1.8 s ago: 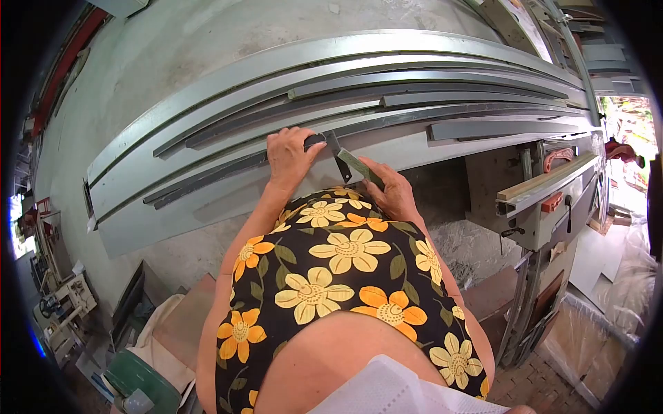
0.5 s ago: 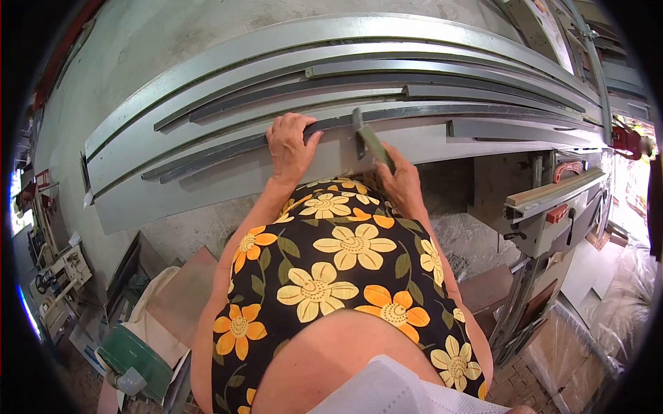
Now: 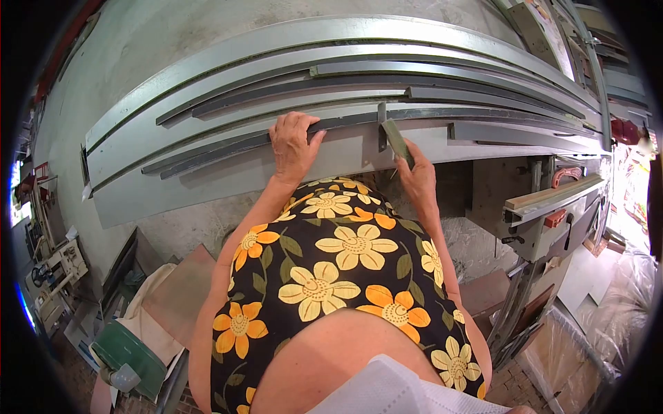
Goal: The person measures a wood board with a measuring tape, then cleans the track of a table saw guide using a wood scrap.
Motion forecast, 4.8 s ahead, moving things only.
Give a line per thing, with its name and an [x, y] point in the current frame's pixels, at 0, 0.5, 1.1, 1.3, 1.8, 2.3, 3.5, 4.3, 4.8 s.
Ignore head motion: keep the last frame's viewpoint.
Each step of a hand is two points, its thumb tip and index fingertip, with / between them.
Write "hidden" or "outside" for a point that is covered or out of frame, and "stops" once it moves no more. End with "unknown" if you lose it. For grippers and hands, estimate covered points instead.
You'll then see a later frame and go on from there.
wooden block with metal blade: [396, 141] [405, 136] [410, 118] stops
long dark gray wood strip: [342, 121] [342, 114] [355, 128] [357, 128] [359, 128] [333, 131] [323, 135] [326, 129] [315, 135]
left hand: [322, 135]/[316, 120] [325, 117]/[317, 111] [332, 138]/[328, 127] [341, 139]/[341, 127] [335, 142]/[332, 138] [187, 156]/[187, 159] [242, 152]/[240, 151] [184, 188]/[178, 190] [219, 170]/[213, 169]
right hand: [397, 158]/[401, 140] [406, 151]/[408, 136] [402, 123]/[400, 118] [402, 122]/[400, 119] [403, 122]/[400, 117] [404, 122]/[403, 120] [406, 121]/[404, 119] [404, 122]/[404, 109] [405, 121]/[406, 109]

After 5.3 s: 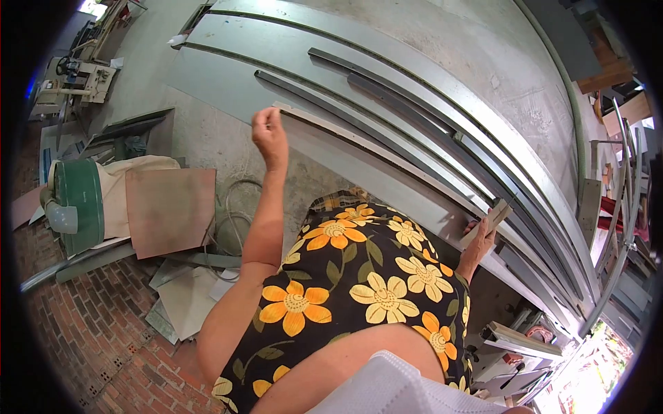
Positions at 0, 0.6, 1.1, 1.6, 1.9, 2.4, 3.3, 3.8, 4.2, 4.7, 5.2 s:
left hand: [277, 110]/[277, 112] [284, 110]/[280, 113] [291, 118]/[288, 121] [281, 107]/[279, 114] [281, 108]/[282, 114] [283, 116]/[282, 120] [283, 111]/[284, 115] [280, 117]/[280, 122] [277, 119]/[278, 122] [277, 117]/[275, 119] [284, 118]/[282, 118]

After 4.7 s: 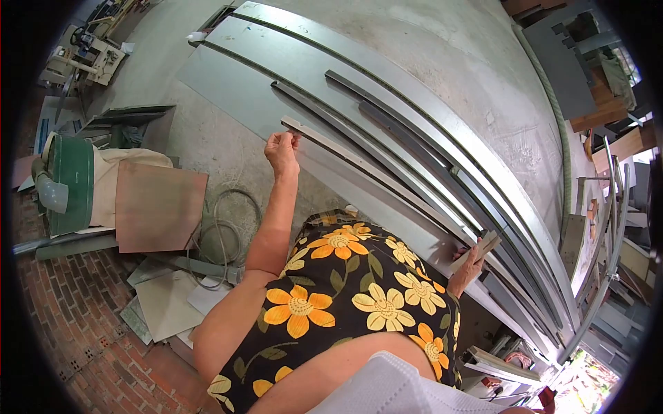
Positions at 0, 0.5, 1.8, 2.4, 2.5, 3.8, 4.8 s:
wooden block with metal blade: [481, 248] [483, 246] [484, 241] [484, 233] [484, 235] [484, 236] [493, 238]
long dark gray wood strip: [430, 210] [432, 206] [440, 207] [472, 228] [477, 239] [483, 246] [497, 263]
clear plastic film strip: hidden [302, 136] [397, 236] [336, 352] [404, 277] [407, 238] [495, 300]
left hand: [289, 132]/[287, 134] [295, 134]/[293, 134] [371, 267]/[359, 264] [375, 281]/[368, 266] [391, 212]/[395, 210] [424, 191]/[422, 189] [490, 299]/[490, 297]
right hand: [476, 246]/[480, 239] [478, 244]/[481, 237] [479, 240]/[480, 234] [483, 234]/[478, 229] [482, 235]/[477, 229] [482, 236]/[477, 231] [490, 241]/[486, 225]

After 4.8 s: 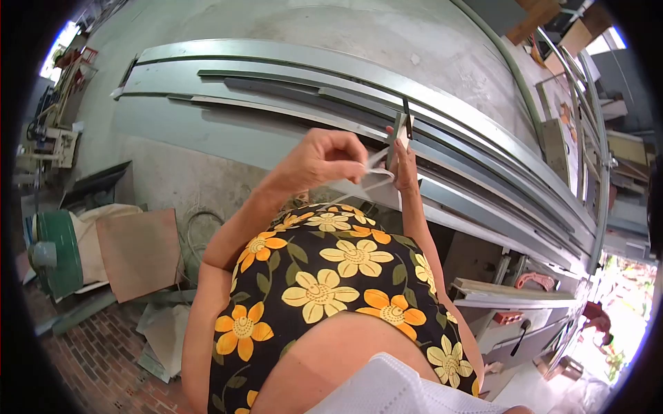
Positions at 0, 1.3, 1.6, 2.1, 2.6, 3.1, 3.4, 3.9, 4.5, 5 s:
wooden block with metal blade: [401, 137] [414, 149] [414, 145] [376, 153] [411, 132] [470, 128] [489, 127] [500, 116] [473, 162] [419, 148]
long dark gray wood strip: [368, 137] [366, 131] [365, 133] [365, 144] [365, 144] [365, 144] [365, 144] [353, 142] [399, 152] [399, 152]
clear plastic film strip: [371, 173] [335, 143] [302, 155] [261, 134] [255, 86] [342, 70] [400, 123] [432, 123] [434, 117] [468, 84]
left hand: [361, 173]/[359, 170] [278, 151]/[282, 145] [220, 178]/[214, 164] [179, 160]/[171, 138] [148, 84]/[149, 86] [248, 76]/[247, 71] [364, 128]/[363, 122] [412, 160]/[407, 159] [438, 115]/[441, 117] [494, 103]/[498, 102]
right hand: [396, 139]/[389, 128] [406, 148]/[405, 140] [408, 143]/[402, 139] [362, 164]/[360, 146] [393, 140]/[392, 139] [442, 133]/[439, 136] [455, 131]/[451, 136] [446, 131]/[444, 131] [458, 161]/[456, 148] [401, 152]/[405, 138]

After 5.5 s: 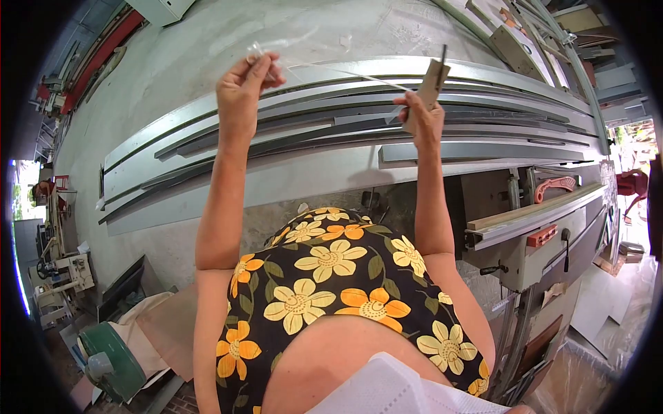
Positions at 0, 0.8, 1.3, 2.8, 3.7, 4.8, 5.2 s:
wooden block with metal blade: [430, 89] [488, 66] [439, 87] [579, 123] hidden [552, 295] [512, 303]
long dark gray wood strip: [293, 143] [293, 143] [293, 143] [296, 151] hidden [316, 145] [309, 148]
clear plastic film strip: [306, 64] [390, 98] [410, 120] [555, 104] hidden [530, 283] [484, 286]
left hand: [265, 59]/[277, 58] [369, 106]/[371, 97] [416, 114]/[411, 117] [367, 145]/[367, 135] unknown
right hand: [409, 93]/[406, 97] [458, 73]/[457, 74] [415, 109]/[416, 102] [564, 106]/[559, 110] unknown

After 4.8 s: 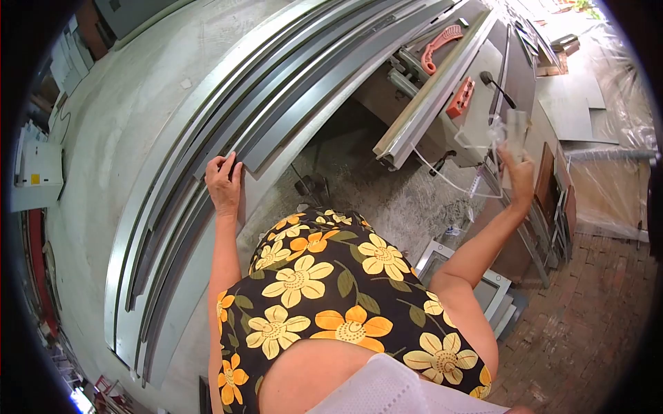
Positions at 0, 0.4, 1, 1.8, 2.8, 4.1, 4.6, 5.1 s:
wooden block with metal blade: [515, 143] [484, 175] [468, 134] [409, 116] [430, 125] [395, 92] [338, 23] [322, 31]
long dark gray wood strip: [204, 205] [201, 211] [198, 216] [198, 213] [231, 185] [224, 200] [244, 167] [241, 185]
clear plastic film strip: [485, 148] [445, 182] hidden hidden hidden hidden hidden hidden
left hand: [240, 165]/[233, 152] [233, 166]/[226, 154] [234, 171]/[226, 155] [229, 178]/[221, 166] [233, 192]/[227, 181] [214, 228]/[202, 218] [239, 188]/[222, 185] [234, 201]/[218, 203]
right hand: [500, 148]/[502, 144] [478, 176]/[481, 167] [462, 139]/[460, 129] [403, 123]/[403, 118] [422, 126]/[422, 121] [398, 94]/[397, 81] [349, 27]/[346, 17] [333, 29]/[332, 21]

